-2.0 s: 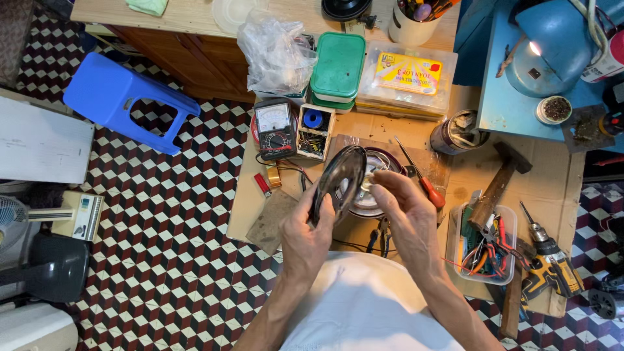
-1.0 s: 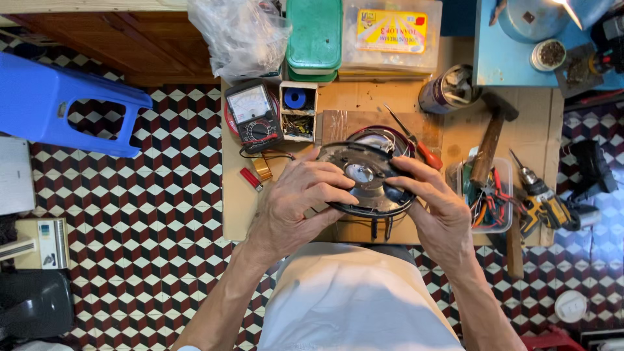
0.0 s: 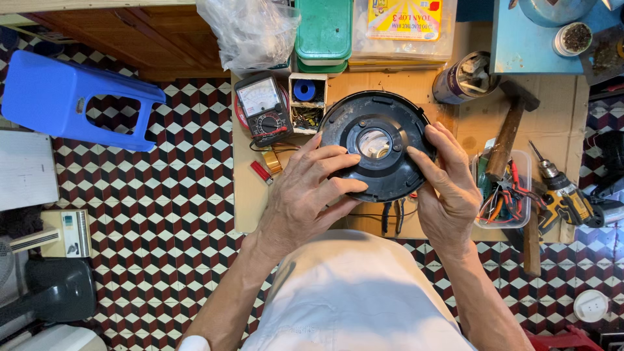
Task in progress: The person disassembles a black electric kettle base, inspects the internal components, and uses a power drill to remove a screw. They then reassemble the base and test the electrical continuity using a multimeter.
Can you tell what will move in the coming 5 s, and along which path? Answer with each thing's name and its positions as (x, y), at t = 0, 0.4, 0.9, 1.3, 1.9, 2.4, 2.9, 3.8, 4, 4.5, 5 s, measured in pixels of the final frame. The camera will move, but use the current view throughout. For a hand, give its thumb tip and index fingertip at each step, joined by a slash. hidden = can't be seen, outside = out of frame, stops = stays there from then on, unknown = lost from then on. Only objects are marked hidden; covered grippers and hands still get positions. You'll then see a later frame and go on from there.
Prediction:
round black plastic kettle base cover: (375, 146) (375, 155) (379, 155) (376, 157) (365, 169) (347, 191) (338, 179) (362, 165) (355, 166) (363, 165) (370, 167)
dark red electric kettle body: (392, 147) (392, 147) (392, 147) (392, 147) (392, 147) (392, 147) (384, 156) (394, 158) (392, 157) (393, 159) (386, 157)
left hand: (360, 203)/(360, 186) (364, 206)/(354, 169) (367, 209)/(355, 188) (369, 201)/(351, 179) (367, 211)/(380, 194) (353, 219)/(357, 204) (326, 148)/(326, 143) (362, 119)/(364, 126) (366, 126)/(362, 132) (363, 123)/(364, 129) (365, 136)/(364, 132)
right hand: (420, 172)/(408, 151) (418, 174)/(409, 152) (420, 168)/(416, 152) (411, 173)/(413, 150) (401, 184)/(399, 158) (384, 207)/(375, 180) (386, 130)/(389, 118) (393, 135)/(387, 128) (393, 135)/(387, 130) (392, 130)/(386, 127) (396, 131)/(390, 124)

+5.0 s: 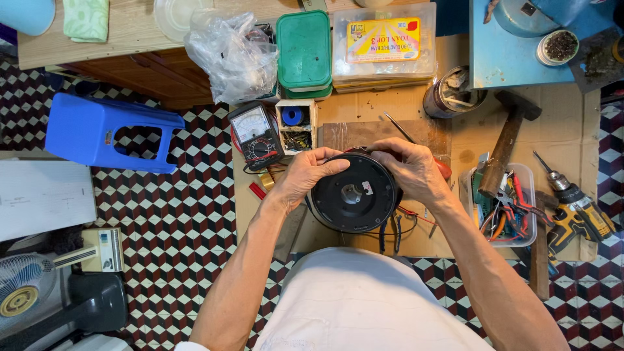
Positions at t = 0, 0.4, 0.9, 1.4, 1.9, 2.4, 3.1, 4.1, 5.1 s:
round black plastic kettle base cover: (353, 193) (352, 194) (356, 192) (361, 193) (375, 187) (386, 184) (420, 196) (412, 203) (407, 200)
left hand: (344, 164)/(347, 159) (345, 162)/(348, 158) (352, 162)/(356, 144) (358, 157)/(365, 150) (362, 148)/(365, 143) (361, 154)/(372, 142) (387, 161)/(381, 156) (400, 163)/(401, 160) (394, 166)/(396, 160)
right hand: (376, 158)/(371, 151) (376, 157)/(369, 151) (381, 158)/(373, 152) (384, 154)/(375, 151) (368, 233)/(360, 190) (383, 210)/(385, 182) (426, 209)/(439, 189) (407, 220)/(412, 202) (462, 218)/(439, 192)

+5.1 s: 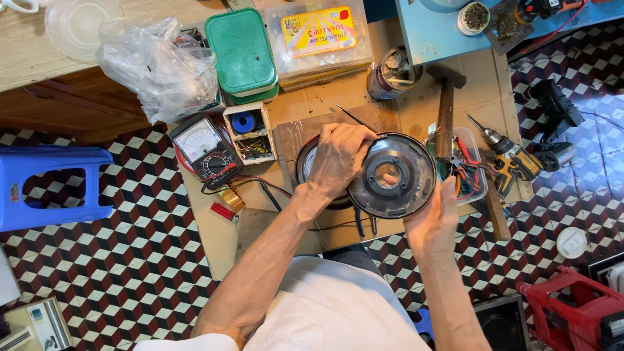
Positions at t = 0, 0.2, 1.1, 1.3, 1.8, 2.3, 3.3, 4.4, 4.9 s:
round black plastic kettle base cover: (391, 175) (386, 181) (383, 174) (380, 174) (377, 174) (373, 176) (367, 178) (364, 181) (363, 182)
left hand: (371, 145)/(372, 138) (373, 148)/(375, 143) (368, 142)/(365, 135) (370, 139)/(365, 137) (367, 137)/(361, 134) (365, 140)/(358, 138) (361, 142)/(355, 144) (360, 146)/(354, 147) (362, 150)/(353, 150)
right hand: (447, 181)/(418, 161) (418, 138)/(406, 134) (388, 136)/(386, 139) (388, 135)/(386, 138) (385, 134)/(383, 138) (381, 137)/(376, 135) (379, 138)/(371, 132) (371, 136)/(369, 139) (374, 140)/(370, 143)

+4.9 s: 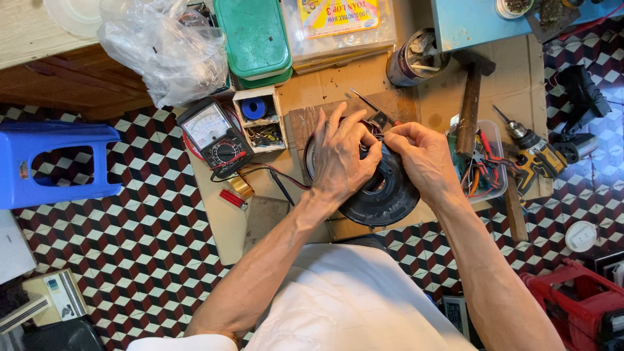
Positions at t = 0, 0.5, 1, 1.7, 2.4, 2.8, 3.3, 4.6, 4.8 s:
round black plastic kettle base cover: (376, 181) (378, 183) (381, 182) (381, 184) (379, 188) (341, 176) (346, 169) (353, 178) (357, 175)
dark red electric kettle body: (340, 161) (340, 161) (340, 161) (340, 161) (340, 161) (340, 161) (340, 161) (357, 152) (354, 147)
left hand: (378, 147)/(367, 147) (381, 148)/(370, 145) (378, 149)/(377, 143) (382, 154)/(379, 147) (387, 224)/(388, 177) (327, 179)/(331, 159) (335, 188)/(339, 175) (327, 166)/(321, 154) (331, 168)/(318, 137)
right hand: (391, 135)/(386, 138) (395, 138)/(388, 136) (399, 138)/(393, 134) (394, 144)/(395, 132) (383, 125)/(394, 132) (401, 128)/(401, 131) (378, 171)/(384, 153) (398, 170)/(395, 159) (400, 170)/(397, 160)

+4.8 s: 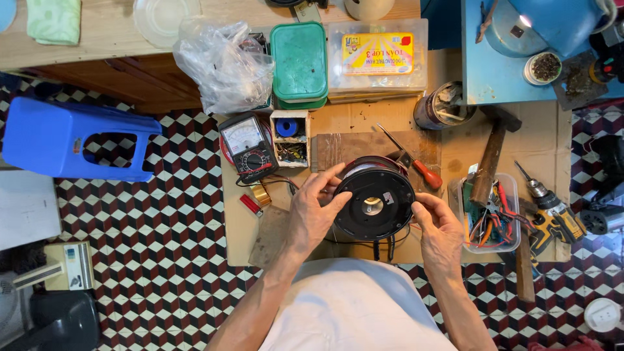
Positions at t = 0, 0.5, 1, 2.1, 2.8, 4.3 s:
round black plastic kettle base cover: (373, 204) (379, 200) (374, 192) (373, 193) (378, 190) (375, 194)
dark red electric kettle body: (373, 178) (352, 155) (345, 144) (383, 187) (387, 185) (381, 192)
left hand: (350, 194)/(342, 164) (355, 194)/(339, 151) (347, 170)/(350, 152) (350, 174)/(347, 156) (373, 245)/(366, 165) (362, 180)/(344, 163)
right hand: (416, 206)/(414, 196) (422, 207)/(422, 197) (420, 202)/(421, 193) (407, 204)/(416, 201) (410, 200)/(413, 185) (403, 201)/(413, 180)

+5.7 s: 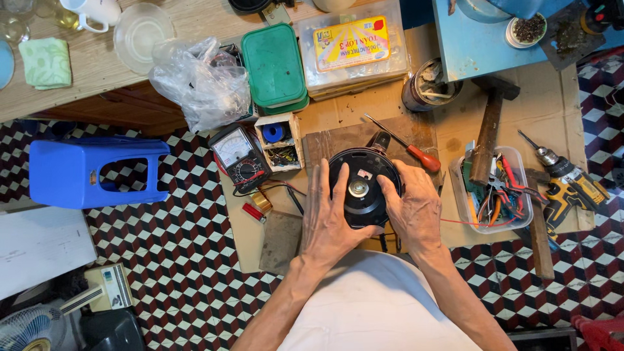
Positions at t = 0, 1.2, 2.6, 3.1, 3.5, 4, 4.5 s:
round black plastic kettle base cover: (360, 187) (359, 179) (350, 179) stops
left hand: (378, 232)/(341, 163) (384, 221)/(361, 150) (376, 220)/(356, 150) stops
right hand: (380, 181)/(392, 163) (388, 159)/(371, 140) (387, 163)/(371, 145) stops

